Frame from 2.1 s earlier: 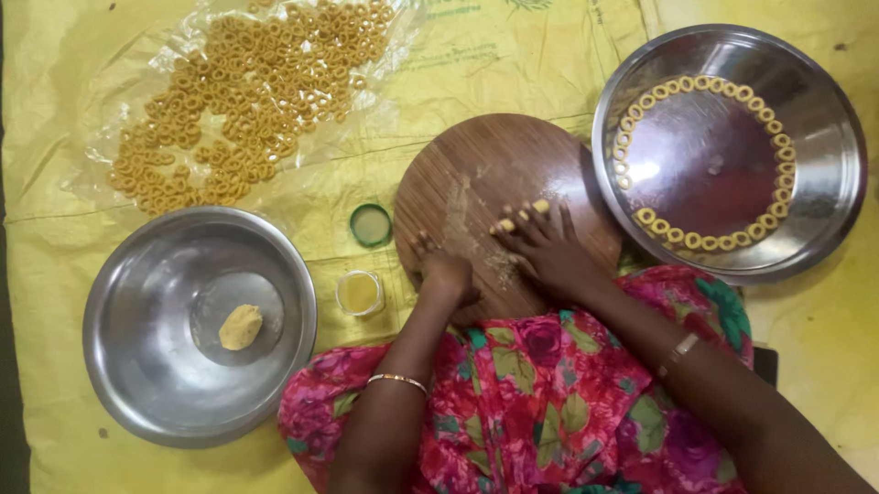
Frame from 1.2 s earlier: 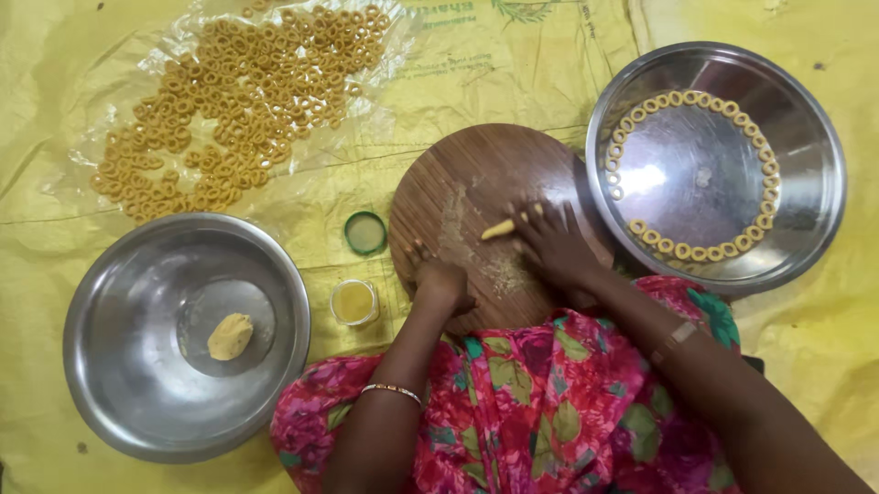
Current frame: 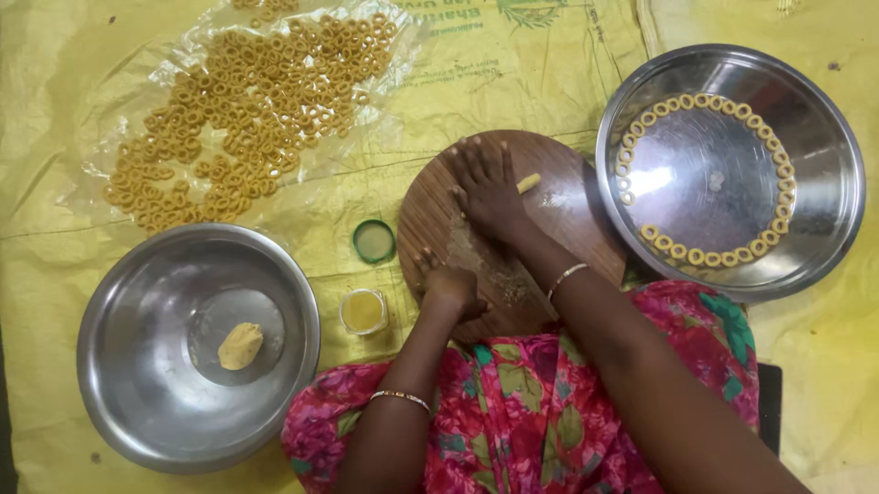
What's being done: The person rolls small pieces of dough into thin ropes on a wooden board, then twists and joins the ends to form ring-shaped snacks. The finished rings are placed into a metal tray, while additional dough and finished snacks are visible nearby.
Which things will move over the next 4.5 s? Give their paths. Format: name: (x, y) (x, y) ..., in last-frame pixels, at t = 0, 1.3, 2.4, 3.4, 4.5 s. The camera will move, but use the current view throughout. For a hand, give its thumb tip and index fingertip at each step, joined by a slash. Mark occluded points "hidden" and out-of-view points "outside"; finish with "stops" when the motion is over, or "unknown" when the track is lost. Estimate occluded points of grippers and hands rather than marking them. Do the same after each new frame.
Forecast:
small yellow dough rope: (525, 185) hidden (527, 229) hidden (529, 242)
left hand: (487, 311)/(460, 288) (489, 308)/(461, 285) (490, 303)/(465, 269) (488, 305)/(460, 283) (486, 304)/(460, 283)
right hand: (453, 194)/(452, 154) (477, 164)/(485, 123) (479, 254)/(476, 228) (479, 217)/(484, 172) (497, 280)/(486, 252)

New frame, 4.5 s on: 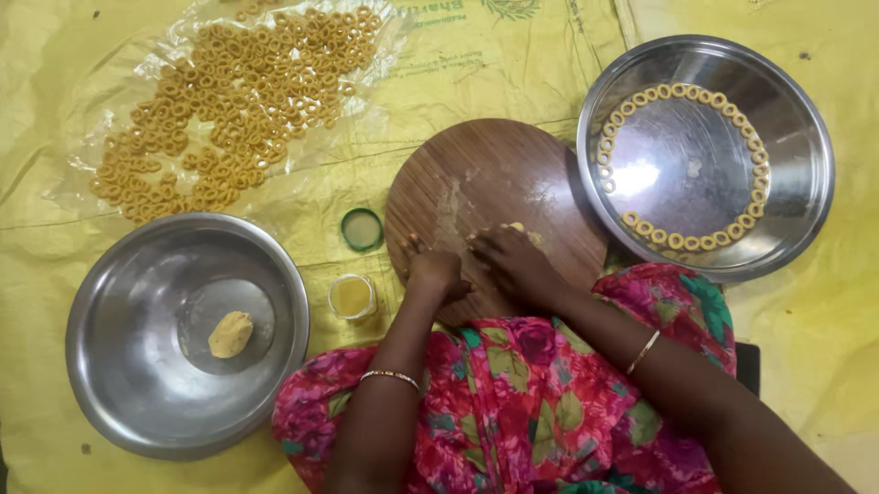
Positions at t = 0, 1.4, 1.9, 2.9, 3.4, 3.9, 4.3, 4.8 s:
small yellow dough rope: (512, 228) hidden hidden hidden hidden (497, 241) (502, 240) (509, 238)
left hand: (472, 290)/(446, 270) (474, 292)/(449, 273) (454, 294)/(448, 272) (451, 268)/(446, 241) (446, 277)/(443, 262) (448, 284)/(444, 272) (449, 286)/(445, 271) (453, 283)/(452, 253)
right hand: (481, 265)/(471, 238) (481, 222)/(478, 180) (473, 255)/(473, 216) (469, 259)/(457, 241) (485, 221)/(475, 186) (500, 263)/(503, 218) (458, 195)/(456, 155) (475, 270)/(464, 246)

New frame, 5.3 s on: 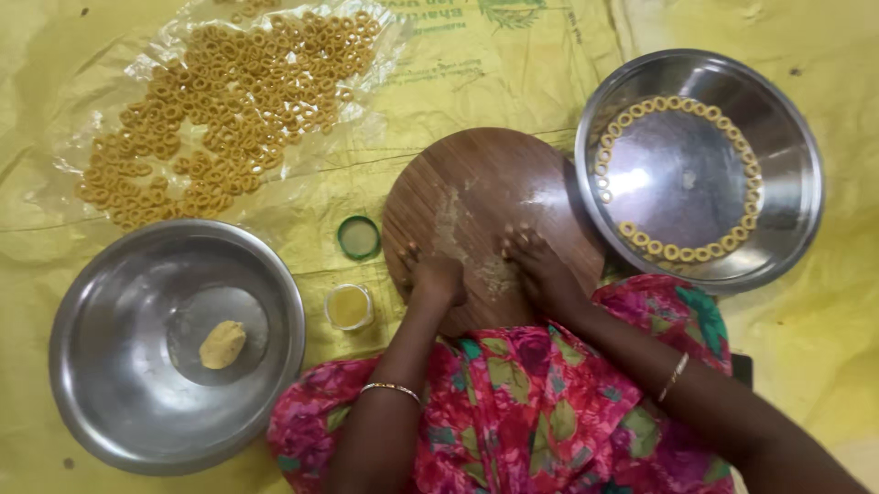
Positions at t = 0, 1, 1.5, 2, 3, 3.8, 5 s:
small yellow dough rope: hidden hidden (499, 253) (513, 239) hidden (465, 237) hidden
right hand: (519, 263)/(510, 239) (463, 230)/(457, 191) (468, 292)/(463, 250) (525, 253)/(525, 226) (469, 246)/(463, 206) (467, 227)/(460, 193) (498, 214)/(504, 171)

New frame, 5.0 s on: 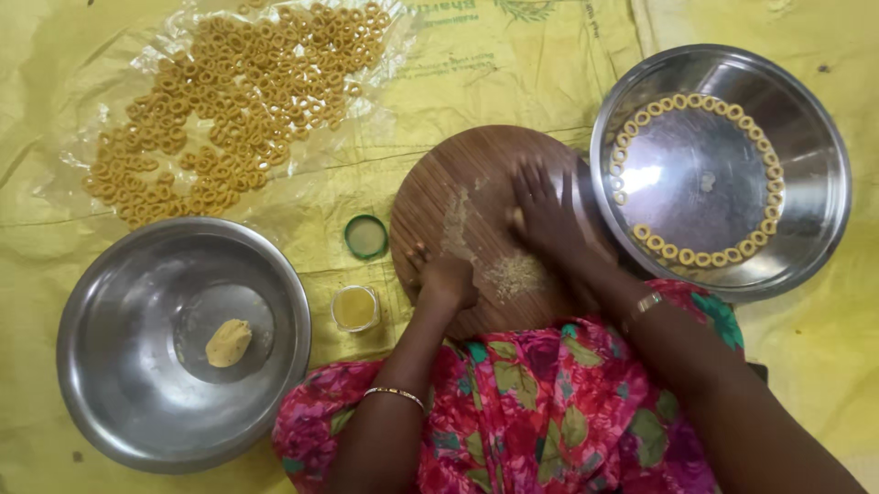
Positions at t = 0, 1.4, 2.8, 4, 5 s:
small yellow dough rope: hidden hidden hidden (500, 244) (555, 232)
left hand: (470, 297)/(452, 279) (463, 295)/(455, 277) (472, 299)/(452, 276) (506, 251)/(497, 238) (444, 213)/(434, 204)
right hand: (508, 215)/(516, 171) (485, 268)/(482, 247) (472, 231)/(462, 197) (517, 257)/(519, 239) (551, 234)/(546, 225)

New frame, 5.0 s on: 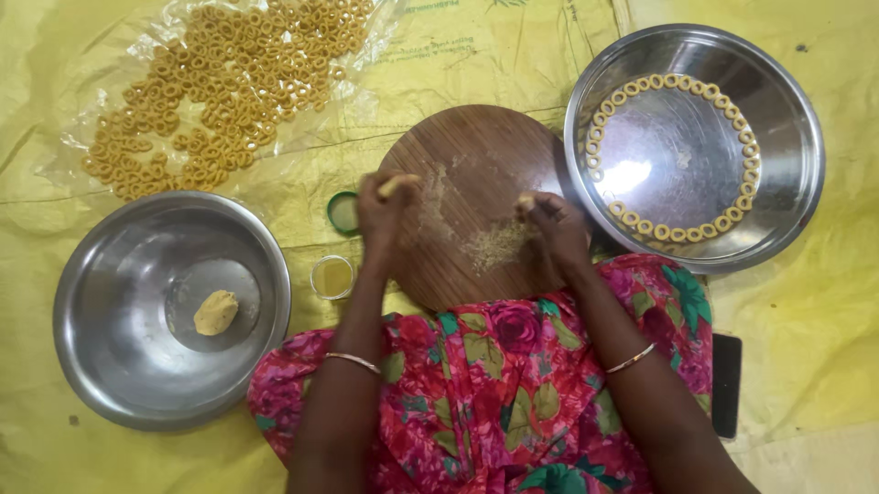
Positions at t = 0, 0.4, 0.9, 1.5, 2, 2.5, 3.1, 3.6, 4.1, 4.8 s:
small yellow dough rope: (526, 204) (526, 207) (511, 199) (489, 225) hidden hidden (486, 207) hidden hidden hidden
short yellow dough piece: (397, 184) (429, 162) (467, 135) (456, 132) stops
left hand: (416, 185)/(408, 177) (437, 158)/(434, 154) (465, 145)/(464, 121) (403, 180)/(392, 152) (399, 176)/(390, 156) (409, 177)/(402, 159) (412, 176)/(404, 157) (432, 239)/(416, 235) (415, 245)/(418, 240) (426, 252)/(423, 246)
right hand: (522, 206)/(518, 199) (540, 196)/(527, 189) (508, 205)/(511, 184) (495, 237)/(494, 217) (411, 174)/(410, 134) (465, 259)/(453, 244) (483, 210)/(498, 176) (470, 259)/(477, 214) (419, 182)/(424, 136) (417, 199)/(411, 160)

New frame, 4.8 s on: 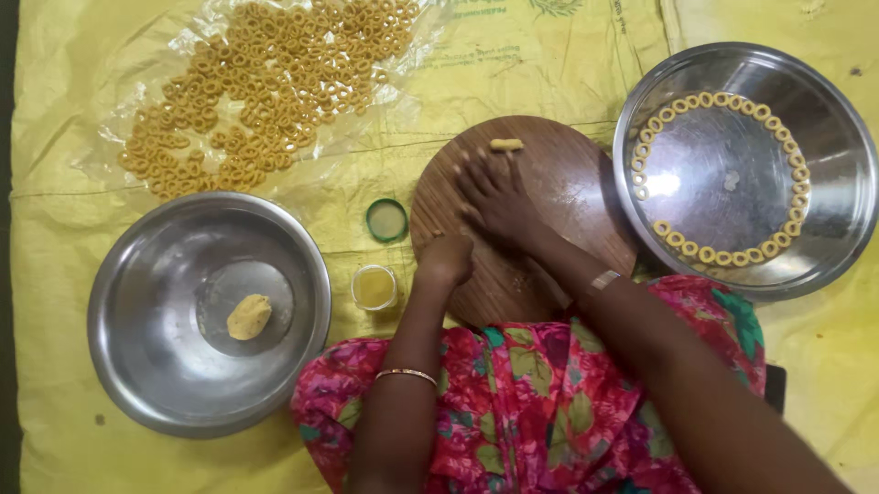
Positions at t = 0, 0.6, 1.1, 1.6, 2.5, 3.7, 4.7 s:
small yellow dough rope: hidden (509, 247) (522, 245) (511, 207) (523, 214) (521, 218) (514, 216)
left hand: (466, 264)/(461, 257) (467, 267)/(461, 255) (468, 270)/(460, 252) (471, 269)/(460, 256) (475, 271)/(463, 262) (467, 252)/(460, 244) (462, 253)/(448, 241)
right hand: (463, 211)/(459, 170) (519, 277)/(522, 232) (533, 274)/(542, 225) (510, 214)/(534, 165) (481, 241)/(494, 186) (464, 254)/(456, 216) (483, 228)/(483, 186)

